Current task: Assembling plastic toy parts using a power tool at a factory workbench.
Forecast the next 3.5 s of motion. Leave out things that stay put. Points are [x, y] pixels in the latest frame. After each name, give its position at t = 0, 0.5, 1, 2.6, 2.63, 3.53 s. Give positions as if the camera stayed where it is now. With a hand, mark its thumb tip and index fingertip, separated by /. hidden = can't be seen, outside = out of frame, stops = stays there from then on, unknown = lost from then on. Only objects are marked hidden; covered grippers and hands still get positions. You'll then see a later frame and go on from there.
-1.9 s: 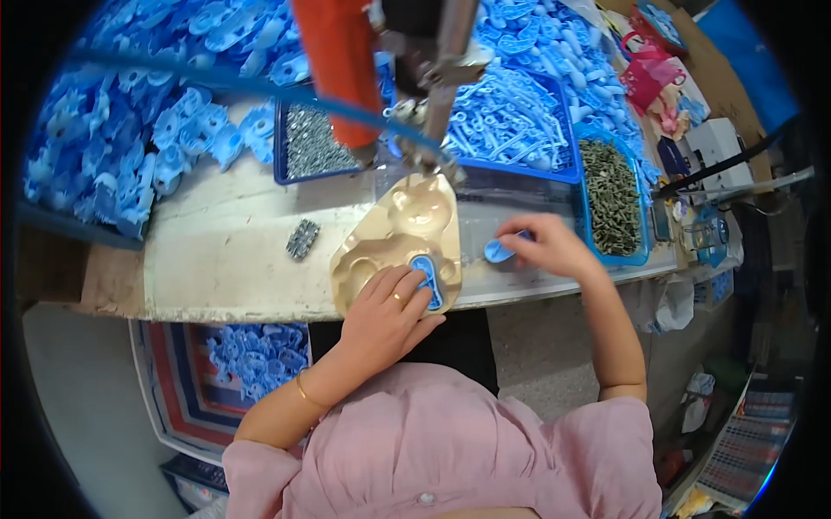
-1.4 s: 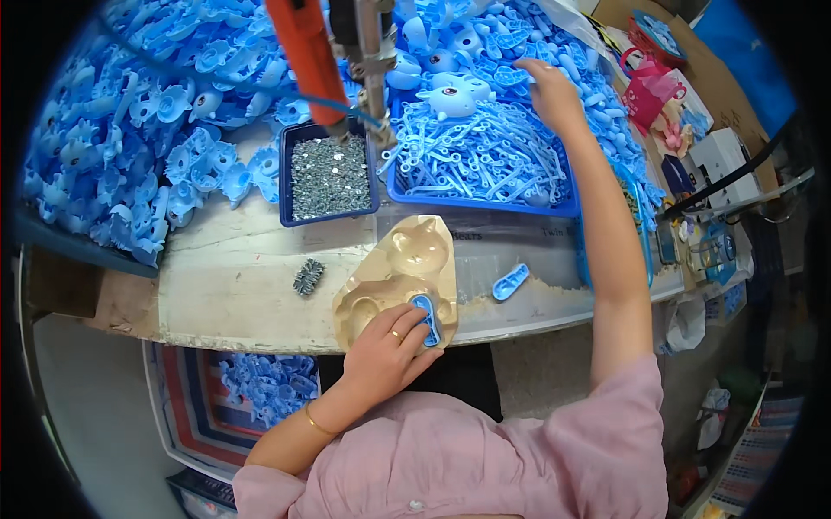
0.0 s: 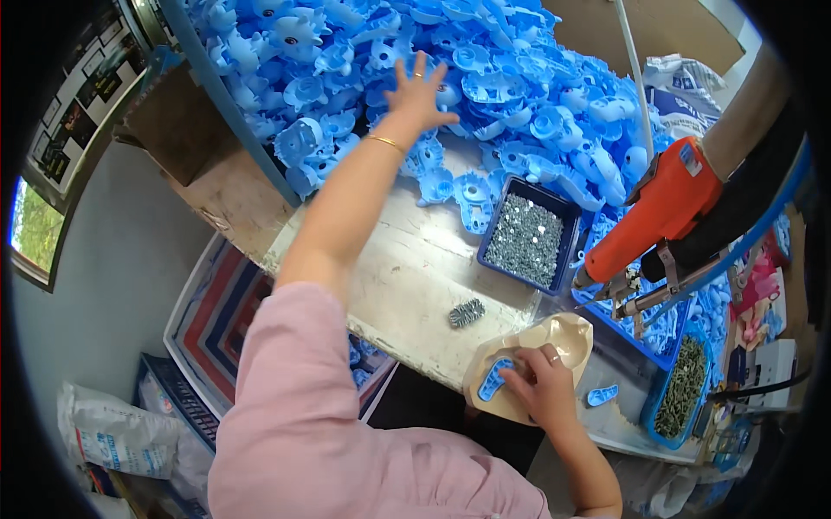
blue toy animal body shell: hidden hidden hidden [384, 237] [384, 237] [520, 316]
bunch of blue toy body shells: [422, 80] [414, 102] [436, 127] hidden hidden hidden
blue toy body shell with painted eye: hidden hidden [308, 38] [337, 86] [349, 87] [331, 70]
left hand: [446, 111]/[441, 73] [422, 156]/[448, 130] [285, 56]/[330, 15] [319, 117]/[320, 92] [327, 118]/[328, 93] [482, 296]/[489, 322]
right hand: [503, 375]/[520, 357] [509, 369]/[517, 362] [513, 369]/[517, 363] [388, 271]/[383, 231] [389, 268]/[386, 230] [518, 367]/[509, 352]

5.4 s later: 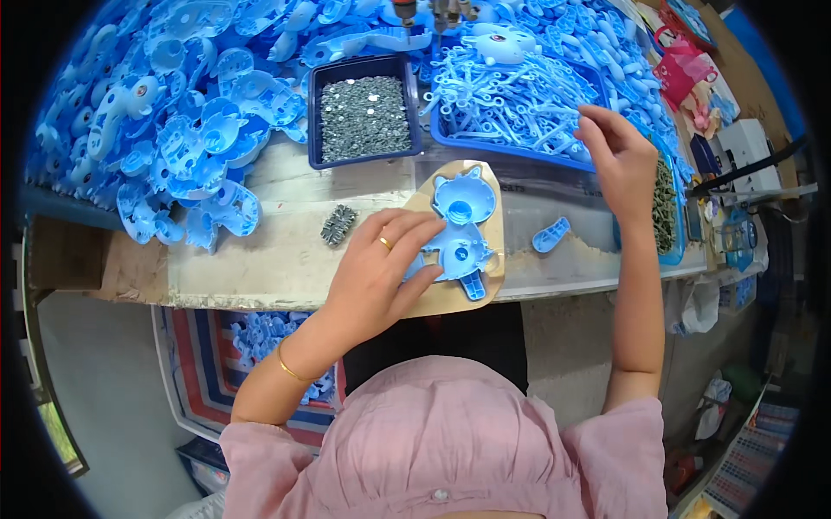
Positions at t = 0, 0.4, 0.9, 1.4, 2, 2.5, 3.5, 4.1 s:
thin blue plastic link rod: [580, 130] [500, 252] [494, 262] [469, 250] [450, 261] [429, 253] stops
small metal spring: hidden hidden [654, 176] [493, 245] [475, 254] [457, 248] [461, 257] [463, 252]
left hand: [432, 272]/[441, 221] [478, 272]/[491, 242] [471, 276]/[480, 258] [467, 251]/[460, 247] [469, 268]/[450, 249] [449, 271]/[438, 234] [414, 262]/[408, 255] [415, 255]/[410, 249]
right hand: [581, 125]/[576, 113] [572, 228]/[568, 211] [650, 175]/[652, 167] [507, 241]/[494, 224] [478, 247]/[473, 241] [473, 252]/[464, 229] [468, 252]/[464, 242] [470, 245]/[463, 232]

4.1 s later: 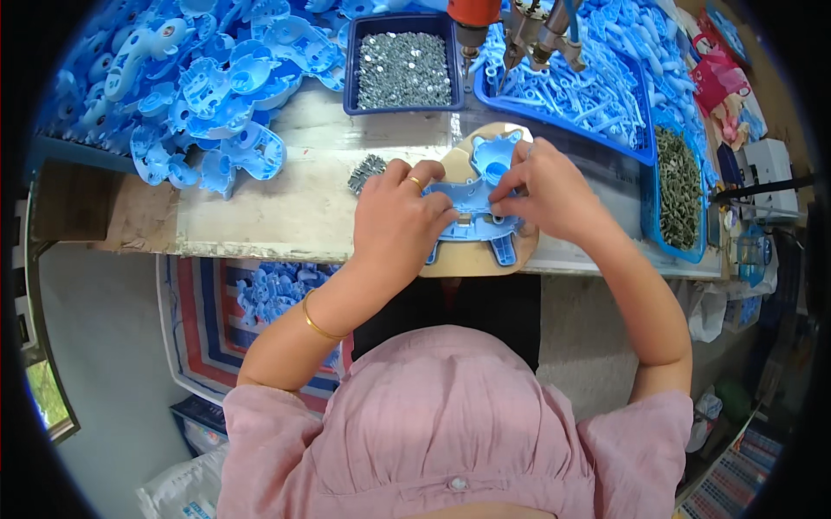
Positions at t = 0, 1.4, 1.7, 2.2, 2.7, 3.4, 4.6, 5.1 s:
orange electric screwdriver: [474, 13] outside [539, 4] [530, 38] [506, 71] [500, 76] hidden outside
black pneumatic screwdriver with metal feeder: [539, 29] [539, 29] hidden hidden hidden hidden [638, 83] [655, 114]
small silver screw: hidden [427, 70] [469, 137] [435, 181] hidden hidden hidden hidden
left hand: [447, 215]/[442, 208] [427, 93]/[422, 86] [468, 168]/[457, 151] [468, 208]/[451, 163] [453, 239]/[441, 171] [454, 237]/[440, 172] [483, 251]/[482, 229] [483, 245]/[481, 229]
right hand: [503, 211]/[497, 197] outside [458, 42]/outside [443, 93]/[440, 38] [426, 139]/[428, 95] [413, 153]/[422, 126] unknown

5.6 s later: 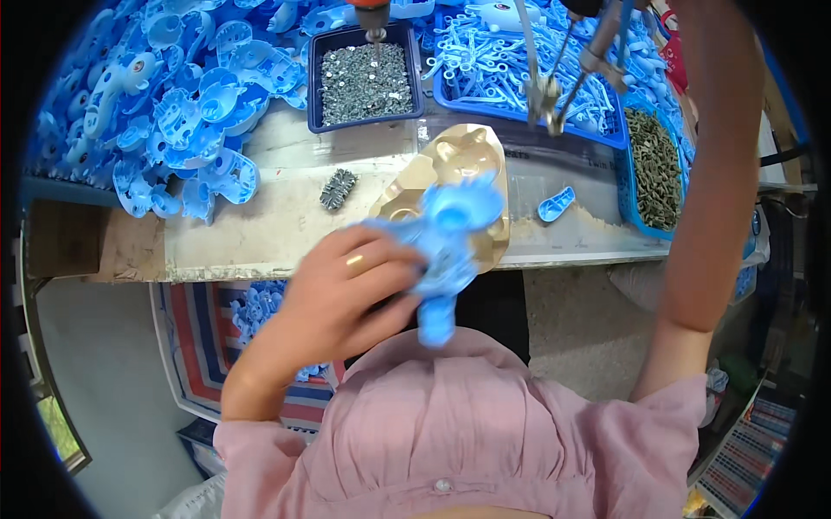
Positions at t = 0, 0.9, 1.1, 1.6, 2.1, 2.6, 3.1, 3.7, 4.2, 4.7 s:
small blue toy leg piece: [556, 204] [464, 228] [471, 249] stops
black pneumatic screwdriver with metal feeder: [584, 32] [495, 11] stops
small blue toy leg piece: hidden hidden hidden hidden [472, 164] [402, 242] [399, 246] [396, 250] hidden hidden
blue toy animal body shell: hidden hidden hidden hidden [195, 141] [191, 157] [384, 219] [407, 213] [445, 202] [445, 202]
left hand: [403, 303]/[400, 284] [445, 290]/[453, 273] [448, 293]/[456, 277] [369, 215]/[378, 200] [179, 149]/[184, 130] [251, 192]/[251, 161] [463, 273]/[468, 244] [405, 265]/[400, 193] [419, 253]/[420, 207] [421, 253]/[423, 206]

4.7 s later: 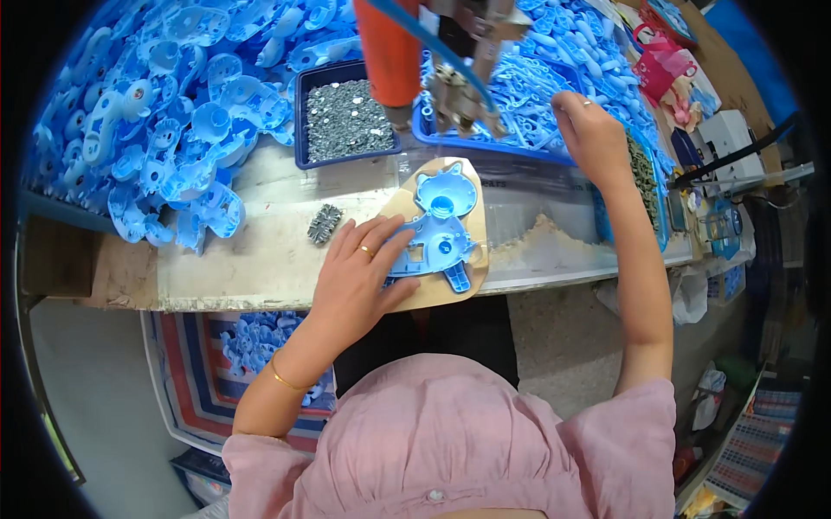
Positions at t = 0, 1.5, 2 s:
thin blue plastic link rod: [556, 110] [471, 248] [457, 265]
small metal spring: hidden [522, 224] [485, 265]
left hand: [407, 280]/[408, 235] [474, 252]/[465, 248] [468, 265]/[456, 252]
right hand: [557, 115]/[557, 110] [542, 221]/[527, 213] [499, 253]/[481, 253]

